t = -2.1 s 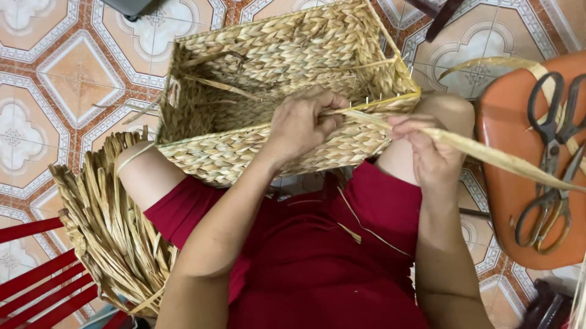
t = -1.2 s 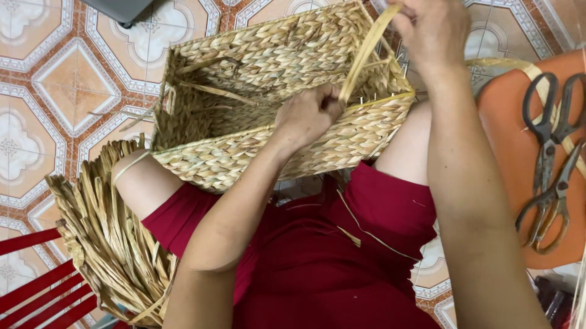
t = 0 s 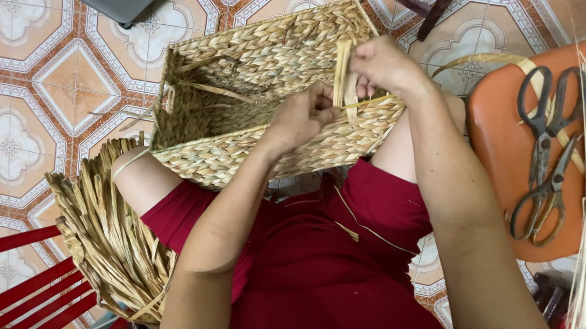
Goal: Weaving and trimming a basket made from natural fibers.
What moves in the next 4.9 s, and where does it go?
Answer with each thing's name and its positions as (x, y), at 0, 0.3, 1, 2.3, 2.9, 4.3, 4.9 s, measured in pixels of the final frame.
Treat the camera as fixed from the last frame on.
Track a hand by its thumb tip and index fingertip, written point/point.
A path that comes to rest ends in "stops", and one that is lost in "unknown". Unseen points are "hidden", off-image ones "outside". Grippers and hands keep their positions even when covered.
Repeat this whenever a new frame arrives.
flat dried fiber strip: (344, 59) (343, 71) (391, 167) (363, 31) (357, 52) (415, 141) (427, 132)
left hand: (341, 118)/(330, 105) (335, 102)/(328, 110) (335, 104)/(328, 109) (341, 106)/(333, 109) (348, 118)/(337, 102) (342, 103)/(339, 100) (344, 115)/(344, 105)
right hand: (350, 61)/(346, 71) (373, 95)/(368, 80) (408, 150)/(399, 138) (366, 23)/(361, 2) (360, 36)/(355, 49) (467, 147)/(481, 135) (396, 117)/(389, 111)

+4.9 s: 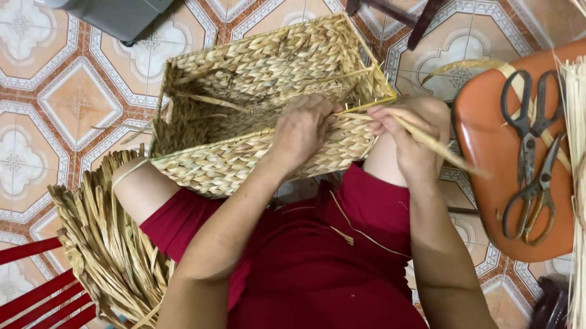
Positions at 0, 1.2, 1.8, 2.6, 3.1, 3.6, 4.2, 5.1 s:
flat dried fiber strip: (414, 131) (358, 55) (346, 68) (339, 79) (387, 128) (392, 109) (388, 101) (360, 68)
left hand: (334, 117)/(334, 108) (354, 110)/(345, 103) (349, 116)/(332, 97) (339, 105)/(336, 110) (336, 103)/(330, 110) (334, 103)/(326, 111) (357, 113)/(351, 114) (345, 103)/(339, 106)
right hand: (383, 117)/(377, 111) (367, 30)/(357, 30) (355, 56)/(347, 59) (366, 90)/(362, 73) (406, 135)/(414, 131) (394, 108)/(389, 101) (376, 95)/(373, 91) (368, 62)/(361, 55)

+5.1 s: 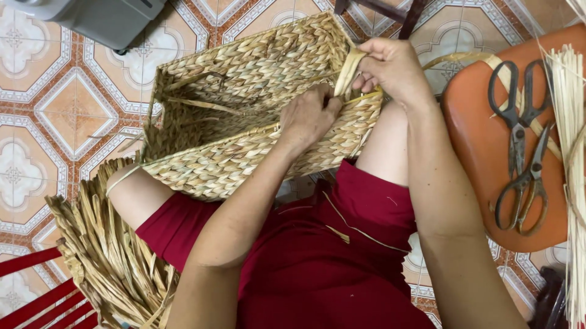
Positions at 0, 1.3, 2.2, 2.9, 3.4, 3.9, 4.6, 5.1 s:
flat dried fiber strip: (351, 66) (340, 89) (398, 121) (396, 98) (364, 47) (340, 45) (353, 64) (345, 78)
left hand: (338, 102)/(332, 105) (339, 101)/(332, 114) (339, 107)/(338, 107) (333, 117)/(344, 103) (338, 109)/(340, 102) (343, 96)/(338, 102) (357, 107)/(347, 103) (355, 106)/(337, 84)
right hand: (359, 59)/(351, 53) (341, 117)/(343, 108) (440, 130)/(451, 127) (392, 96)/(387, 91) (355, 52)/(352, 50) (341, 36)/(347, 2) (362, 51)/(353, 44) (353, 72)/(347, 63)

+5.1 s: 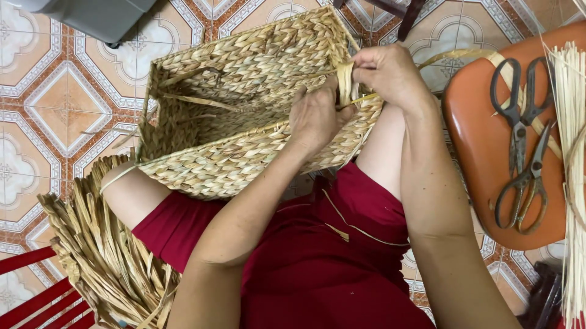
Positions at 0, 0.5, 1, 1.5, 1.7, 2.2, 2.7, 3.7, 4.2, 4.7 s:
flat dried fiber strip: (345, 78) (353, 83) (369, 108) (387, 100) (369, 80) (358, 65) (372, 79) (366, 88) (368, 89) (369, 82)
left hand: (355, 107)/(337, 84) (350, 99)/(347, 106) (344, 103)/(338, 109) (352, 107)/(352, 103) (348, 110)/(352, 101) (354, 92)/(352, 98) (372, 106)/(365, 91) (371, 106)/(358, 103) (364, 112)/(356, 97) (366, 94)/(359, 105)
right hand: (353, 72)/(347, 63) (365, 115)/(363, 99) (393, 112)/(401, 111) (423, 91)/(433, 90) (392, 45)/(399, 43) (364, 73)/(348, 61) (382, 67)/(375, 60) (373, 90)/(369, 79) (376, 91)/(371, 81) (373, 113)/(378, 103)

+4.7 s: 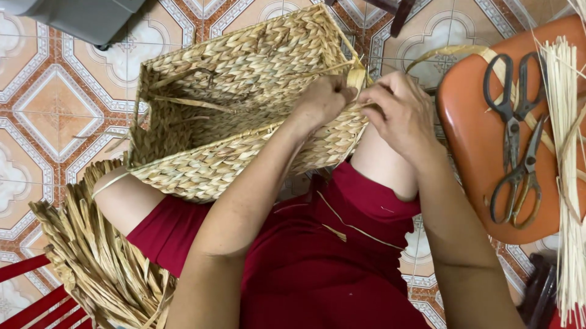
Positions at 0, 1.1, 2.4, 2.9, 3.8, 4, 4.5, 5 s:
flat dried fiber strip: (357, 80) (365, 89) (362, 77) (364, 84) (363, 89) (362, 92) (379, 94) (375, 93)
left hand: (355, 92)/(349, 104) (348, 105)/(350, 96) (358, 104)/(348, 98) (363, 106)/(356, 96) (359, 91)/(353, 100) (358, 89)/(354, 102) (363, 105)/(362, 96) (355, 102)/(356, 96)
right hand: (362, 112)/(366, 101) (377, 67)/(372, 62) (372, 65)/(367, 57) (371, 77)/(368, 68) (379, 95)/(376, 79) (365, 115)/(377, 101) (402, 91)/(408, 92) (384, 93)/(384, 85)

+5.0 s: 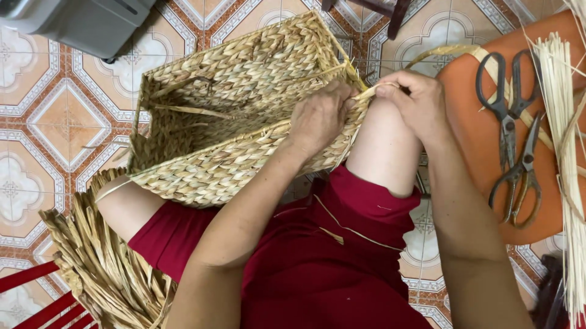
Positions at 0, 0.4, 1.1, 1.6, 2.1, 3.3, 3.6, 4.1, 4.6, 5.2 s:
rectangular woven basket: (246, 111) (243, 110) (209, 137) (259, 108) (254, 112) (254, 111) (254, 112) (261, 116) (256, 110) (264, 121)
flat dried fiber strip: (371, 92) (365, 83) (336, 133) (381, 82) (381, 82) (381, 82) (381, 82) (381, 82) (381, 82) (320, 135)
left hand: (351, 100)/(351, 95) (340, 95)/(347, 88) (305, 158)/(313, 142) (299, 120)/(301, 91) (284, 141)/(275, 122) (346, 113)/(338, 99) (344, 126)/(330, 103) (226, 165)/(213, 155) (363, 119)/(348, 95) (314, 166)/(312, 162)
right hand: (379, 91)/(379, 83) (371, 70)/(369, 70) (319, 59)/(312, 45) (364, 34)/(351, 50) (361, 31)/(351, 47) (362, 31)/(353, 45) (362, 31)/(353, 45) (366, 28)/(356, 43) (366, 32)/(356, 46) (368, 32)/(367, 28)

